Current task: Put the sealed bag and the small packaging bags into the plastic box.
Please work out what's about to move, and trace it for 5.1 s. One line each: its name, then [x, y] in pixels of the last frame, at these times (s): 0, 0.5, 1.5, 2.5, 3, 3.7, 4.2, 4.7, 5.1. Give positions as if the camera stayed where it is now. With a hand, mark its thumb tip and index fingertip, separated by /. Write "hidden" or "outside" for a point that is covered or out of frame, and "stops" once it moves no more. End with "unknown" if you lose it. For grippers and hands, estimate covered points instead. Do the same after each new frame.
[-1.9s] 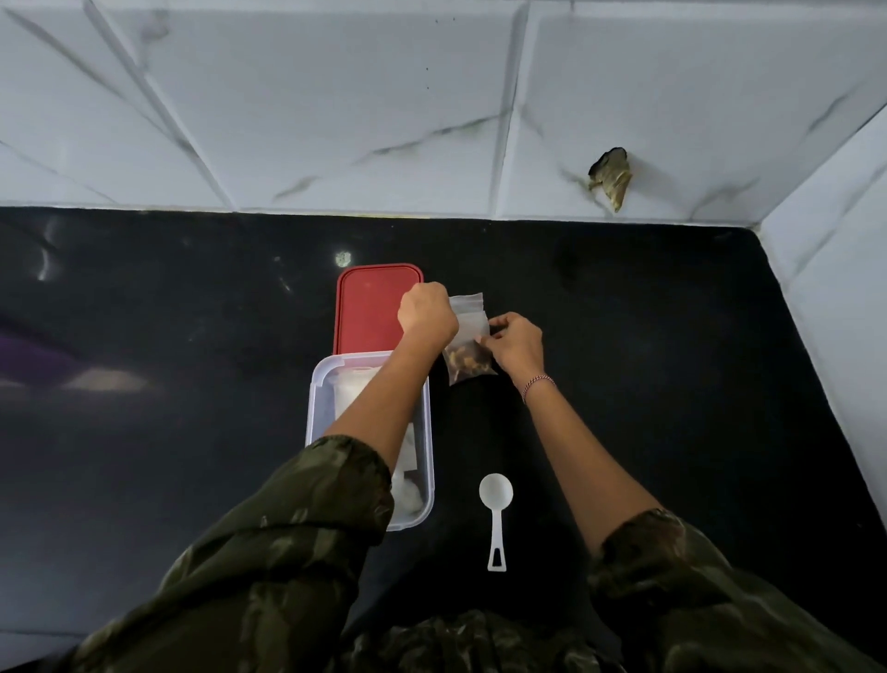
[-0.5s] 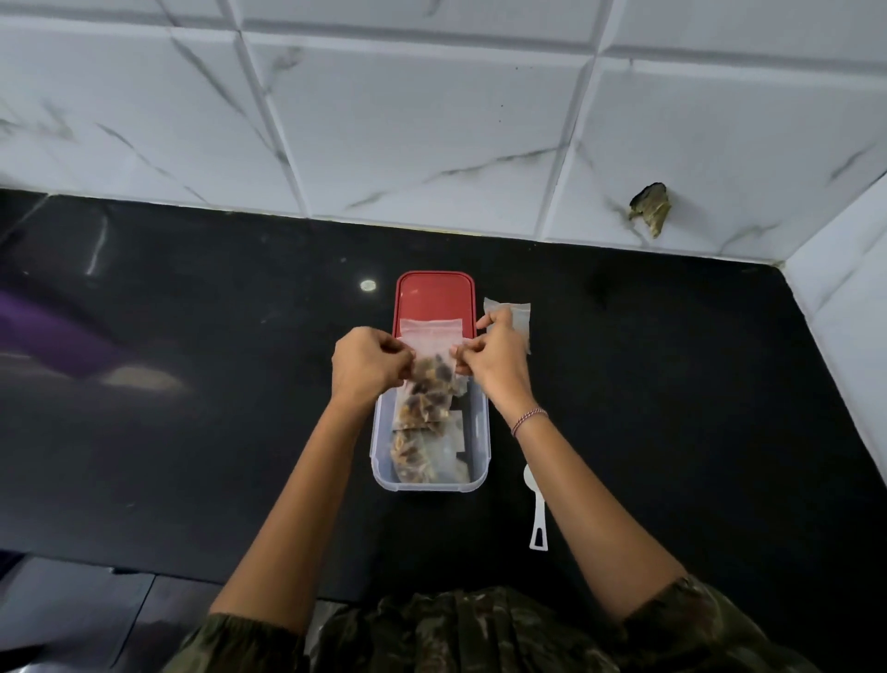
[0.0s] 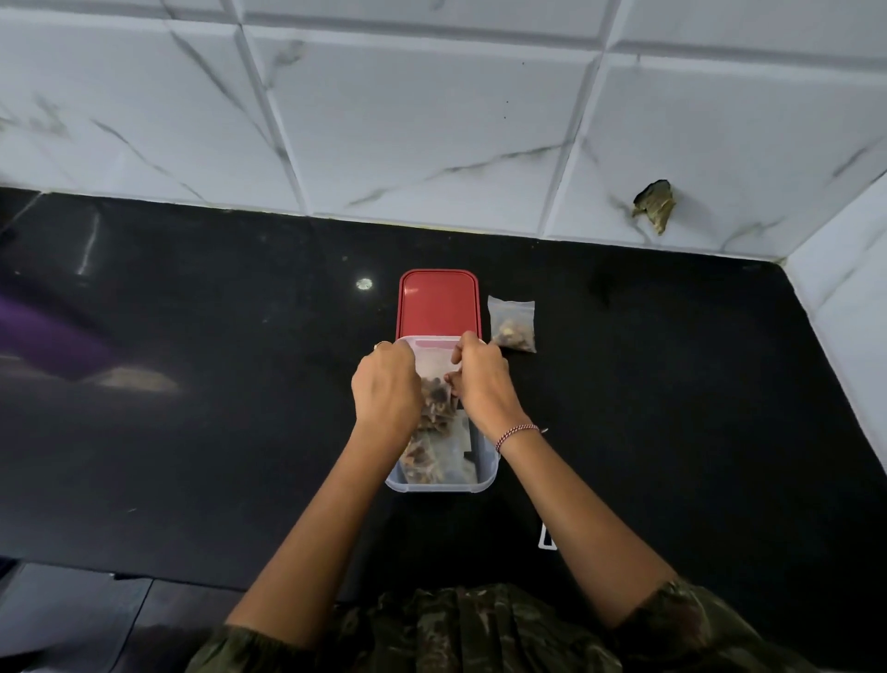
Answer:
small clear zip bag of nuts: [513, 325] [513, 325] [496, 324] [509, 334] [526, 303] [456, 328] [433, 377] stops
left hand: [397, 367]/[401, 372] [432, 401]/[430, 348] [481, 303]/[482, 308] [503, 319]/[494, 300] [522, 302]/[512, 305] [430, 333]/[422, 324] [413, 370]/[403, 355] [424, 407]/[426, 356] [427, 413]/[427, 361]
right hand: [460, 366]/[455, 358] [446, 402]/[436, 355] [510, 303]/[504, 291] [518, 327]/[535, 319] [541, 308]/[547, 298] [478, 336]/[496, 318] [474, 378]/[456, 369] [439, 411]/[441, 361] [444, 410]/[439, 374]

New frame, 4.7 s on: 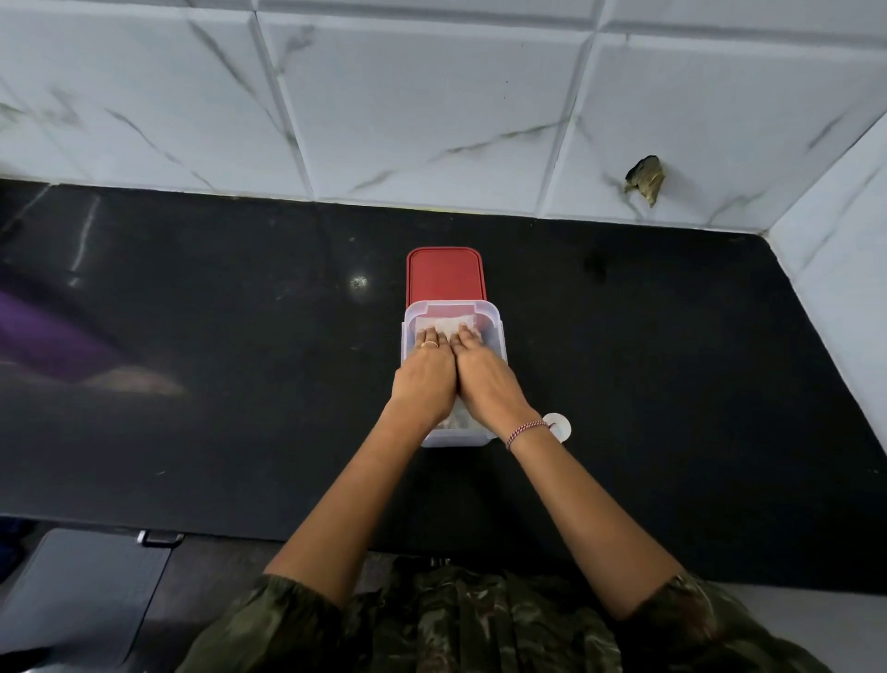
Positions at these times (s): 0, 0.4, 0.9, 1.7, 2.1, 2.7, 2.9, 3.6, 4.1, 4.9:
red plastic lid: [445, 279] [445, 279] [445, 279] [447, 280] [451, 268] [458, 237] [458, 274] [456, 372] [457, 366] [455, 363]
left hand: [439, 364]/[439, 318] [442, 371]/[439, 324] [432, 300]/[434, 273] [405, 285]/[412, 293] [403, 281]/[408, 275] [389, 226]/[406, 244] [402, 259]/[405, 269] [409, 355]/[396, 353] [406, 342]/[393, 341] [402, 342]/[399, 360]
right hand: [453, 368]/[453, 323] [457, 368]/[451, 337] [469, 291]/[464, 290] [479, 300]/[486, 294] [487, 284]/[493, 277] [518, 238]/[505, 253] [513, 257]/[505, 260] [503, 347]/[509, 334] [502, 343]/[508, 334] [496, 339]/[501, 365]

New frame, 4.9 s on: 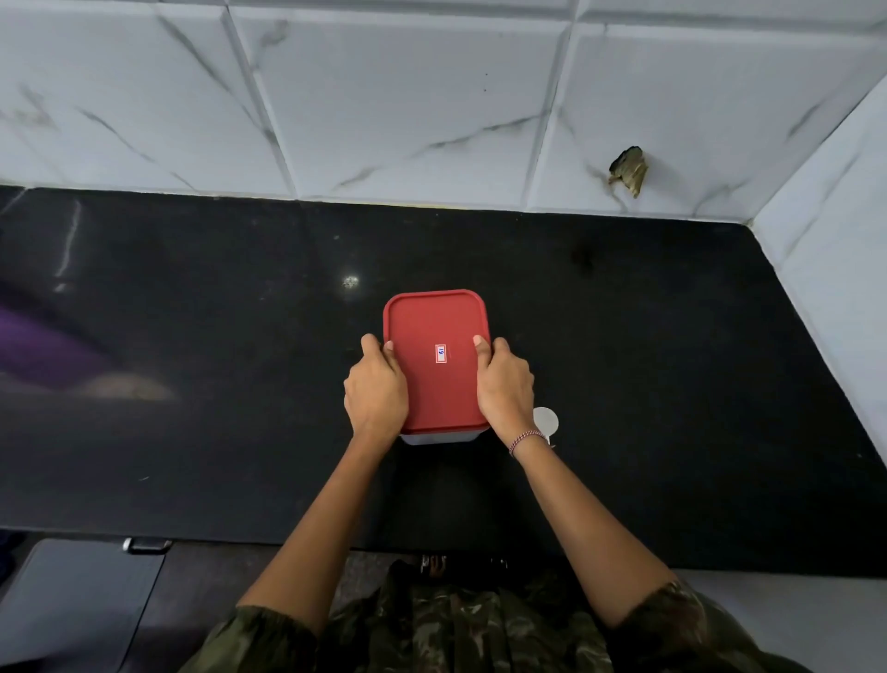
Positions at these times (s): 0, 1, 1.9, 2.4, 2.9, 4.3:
white plastic measuring spoon: [546, 434] [546, 434] [546, 434] [542, 447] [544, 404] [527, 385]
left hand: [385, 339]/[384, 358] [394, 272]/[399, 308] [556, 365]/[560, 357] [521, 466]/[526, 461] [541, 430]/[539, 411] [547, 425]/[529, 379]
right hand: [481, 333]/[487, 360] [467, 266]/[466, 303] [565, 354]/[547, 363] [549, 451]/[556, 442] [547, 413]/[556, 393] [551, 381]/[545, 378]

